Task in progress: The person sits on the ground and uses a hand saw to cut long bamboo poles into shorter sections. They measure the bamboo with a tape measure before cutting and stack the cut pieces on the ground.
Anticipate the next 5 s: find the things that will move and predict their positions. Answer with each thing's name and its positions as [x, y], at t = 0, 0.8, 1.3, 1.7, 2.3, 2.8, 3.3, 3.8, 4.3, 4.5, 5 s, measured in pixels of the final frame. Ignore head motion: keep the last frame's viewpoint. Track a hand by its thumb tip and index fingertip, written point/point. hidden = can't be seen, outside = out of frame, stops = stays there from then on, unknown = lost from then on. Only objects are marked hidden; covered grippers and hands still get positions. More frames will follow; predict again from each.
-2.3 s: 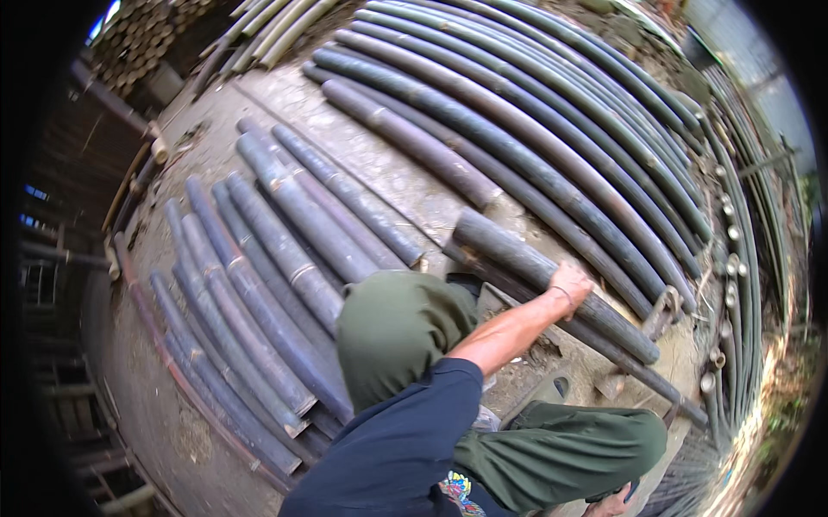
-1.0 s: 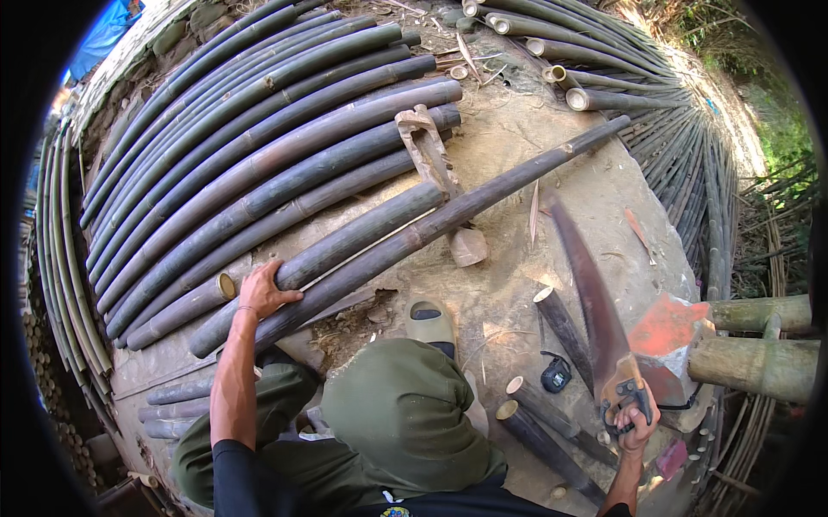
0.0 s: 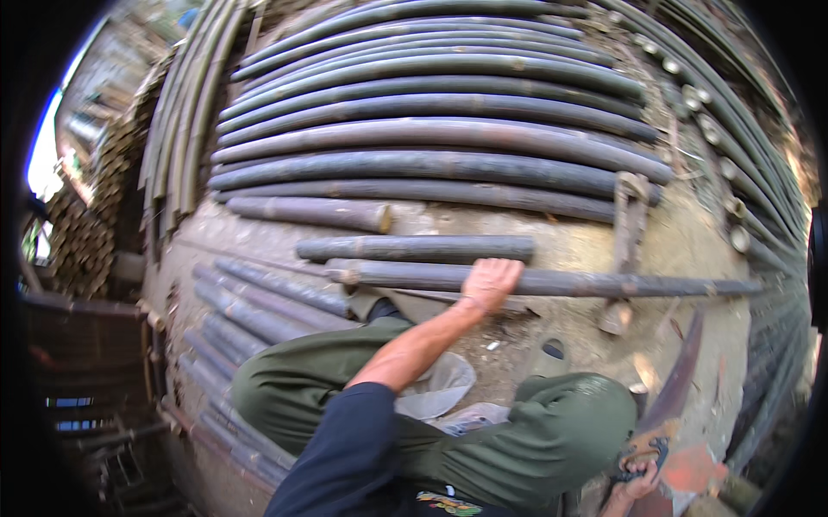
hand saw with wooden handle: [669, 401] [648, 416] [662, 400] [662, 400] [648, 411] [702, 397] [633, 336] [622, 329] [622, 294] [632, 287] [628, 297]
long dark bamboo pole: [543, 282] [551, 283] [585, 284] [606, 286] [672, 269] [659, 268] [654, 271] [654, 271] [658, 278] [657, 275] [663, 283]
left hand: [506, 279]/[511, 271] [438, 296]/[441, 263] [386, 319]/[388, 285] [427, 303]/[428, 273] [579, 296]/[573, 265] [571, 300]/[571, 274] [589, 280]/[569, 274] [590, 280]/[570, 275] [591, 287]/[573, 279] [582, 292]/[576, 268] [576, 298]/[572, 279]
right hand: [655, 460]/[650, 463] [588, 449]/[618, 434] [602, 352]/[611, 343] [586, 370]/[615, 353] [568, 437]/[605, 426] [637, 465]/[656, 452] [611, 418]/[630, 394] [601, 410]/[617, 386] [598, 384]/[616, 358] [604, 363]/[623, 337] [599, 378]/[618, 356]

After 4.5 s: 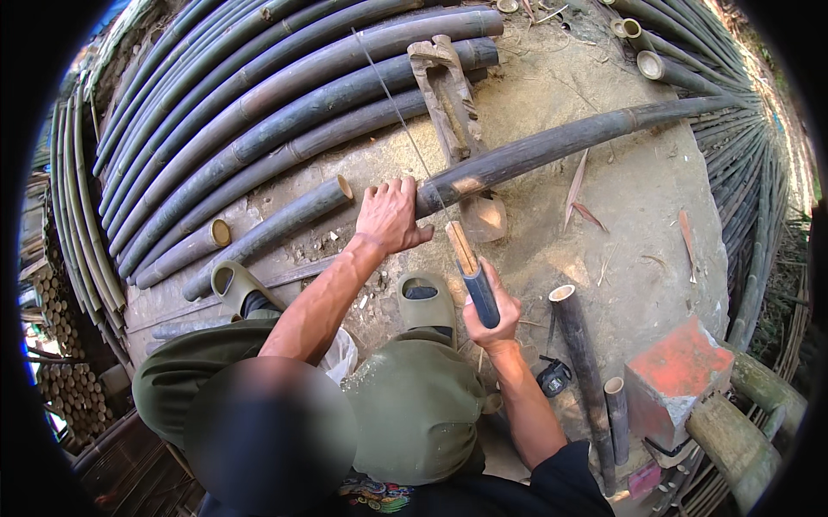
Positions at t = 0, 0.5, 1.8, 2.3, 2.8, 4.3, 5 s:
hand saw with wooden handle: [437, 196] [452, 208] [449, 198] [442, 189] [447, 210] [464, 267] [486, 324]
right hand: [474, 295]/[487, 255] [480, 312]/[496, 277] [482, 315]/[497, 279] [472, 293]/[485, 253] [472, 319]/[485, 283] [493, 360]/[503, 331] [504, 390]/[514, 361]

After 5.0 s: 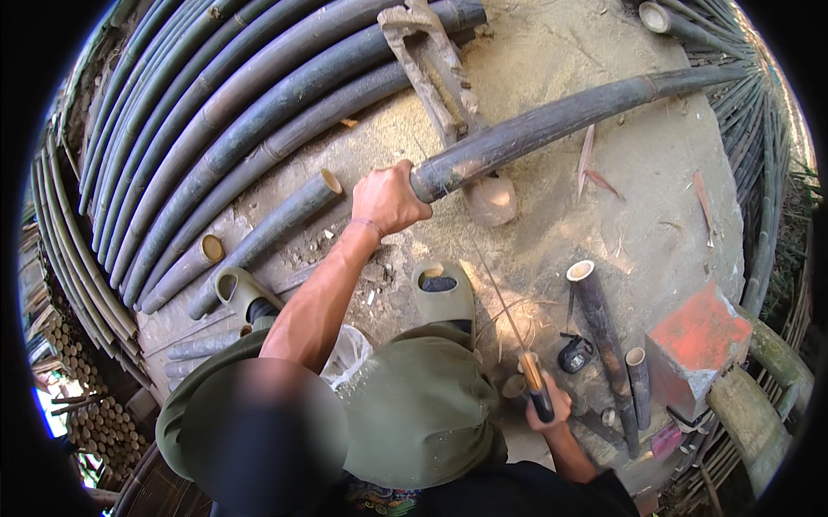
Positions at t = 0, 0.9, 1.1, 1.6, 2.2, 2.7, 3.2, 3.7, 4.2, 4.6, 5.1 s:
hand saw with wooden handle: [505, 310] [510, 323] [459, 204] [467, 225] [462, 244] [469, 245] [469, 245] [481, 257] [473, 461] hidden hidden
short dark bamboo section: [264, 239] [264, 239] [264, 239] [264, 239] [264, 239] [264, 239] [277, 234] [279, 227] [310, 204] [325, 190] [325, 174]
long dark bamboo pole: [560, 116] [566, 121] [574, 123] [607, 115] [607, 115] [550, 116] [416, 178] stops
small bamboo end stub: hidden hidden hidden [435, 222] [555, 335] hidden hidden hidden hidden hidden hidden
left hand: [419, 208]/[402, 184] [420, 208]/[405, 181] [424, 208]/[411, 178] [428, 237]/[418, 201] [518, 333]/[522, 281] [371, 224]/[353, 190] [218, 314]/[217, 304] [262, 260]/[252, 227] [311, 245]/[292, 187] [346, 237]/[337, 189] [327, 205]/[326, 184]
right hand: [527, 381]/[537, 351] [529, 391]/[539, 364] [504, 317]/[514, 283] [503, 341]/[513, 311] [544, 350]/[557, 313] [583, 364]/[602, 344] [509, 339]/[516, 310] [520, 349]/[523, 325] [548, 437]/[557, 420] [501, 402]/[514, 375] [444, 365]/[452, 327]

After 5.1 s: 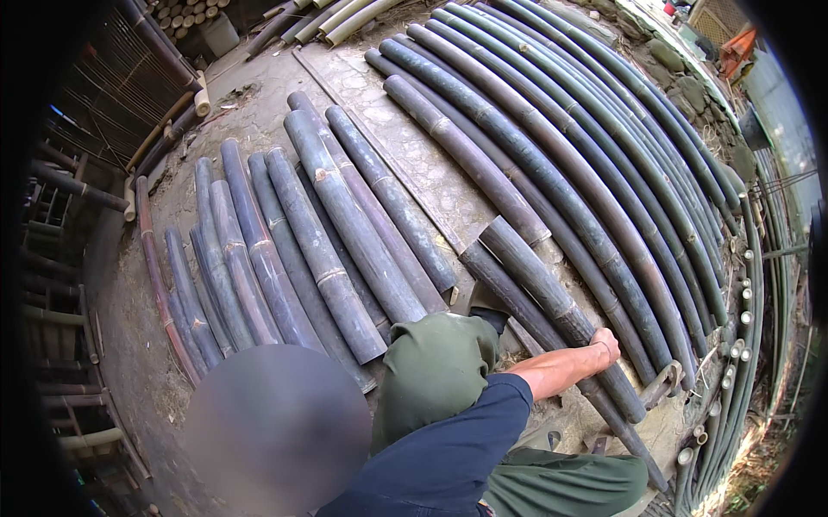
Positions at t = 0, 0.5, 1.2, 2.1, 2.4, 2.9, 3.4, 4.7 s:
hand saw with wooden handle: hidden hidden hidden [616, 515] [611, 502] [635, 493] [637, 472] [647, 495]
short dark bamboo section: [567, 317] [564, 318] [560, 318] [546, 325] [549, 321] [555, 280] [226, 276] hidden
long dark bamboo pole: [572, 368] [572, 368] [572, 368] [572, 368] [572, 368] [572, 368] [572, 368] [573, 386]
left hand: [598, 366]/[603, 358] [586, 374]/[599, 358] [578, 378]/[596, 357] [567, 372]/[591, 348] [564, 367]/[589, 341] [581, 333]/[604, 308] [207, 292]/[231, 269] [591, 414]/[603, 393]
right hand: [589, 484]/[603, 475] [594, 486]/[608, 476] [604, 490]/[618, 481] outside outside outside outside outside

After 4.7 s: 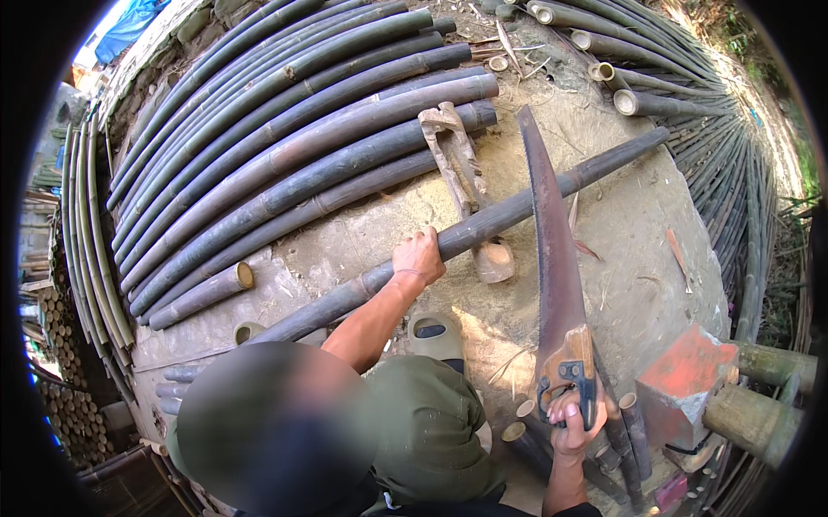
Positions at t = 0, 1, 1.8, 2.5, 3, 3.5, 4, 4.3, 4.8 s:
hand saw with wooden handle: [560, 284] [505, 287] [469, 259] [494, 347] [492, 322] [477, 280] [466, 253] [490, 327] [468, 263]
long dark bamboo pole: [446, 243] [474, 245] [484, 246] [476, 241] [479, 241] [480, 235] [478, 235] [475, 234] [481, 239]
left hand: [442, 266]/[427, 237] [448, 266]/[433, 247] [457, 243]/[431, 251] [433, 263]/[427, 247] [435, 265]/[428, 250] [437, 261]/[428, 244] [438, 268]/[430, 249] stops
right hand: [572, 404]/[590, 364] [530, 389]/[547, 352] [500, 384]/[515, 352] [513, 440]/[528, 411] [511, 414]/[524, 386] [504, 388]/[517, 358] [496, 378]/[510, 346] [510, 419]/[524, 387] [496, 375]/[508, 340]

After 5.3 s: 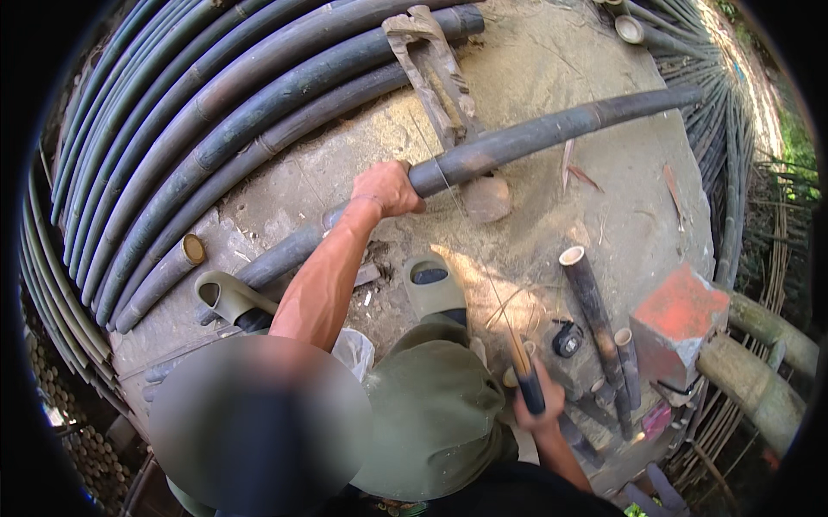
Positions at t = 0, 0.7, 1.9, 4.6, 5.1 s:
hand saw with wooden handle: [489, 278] [470, 229] [498, 305] [639, 250] [613, 209]
long dark bamboo pole: [453, 165] [455, 168] [456, 168] [598, 139] [598, 139]
left hand: [416, 207]/[405, 186] [422, 208]/[410, 187] [416, 208]/[404, 187] [286, 473]/[267, 460] [400, 195]/[384, 142]
right hand: [517, 385]/[533, 351] [510, 354]/[522, 318] [524, 386]/[536, 354] [614, 346]/[642, 329] [528, 237]/[559, 212]

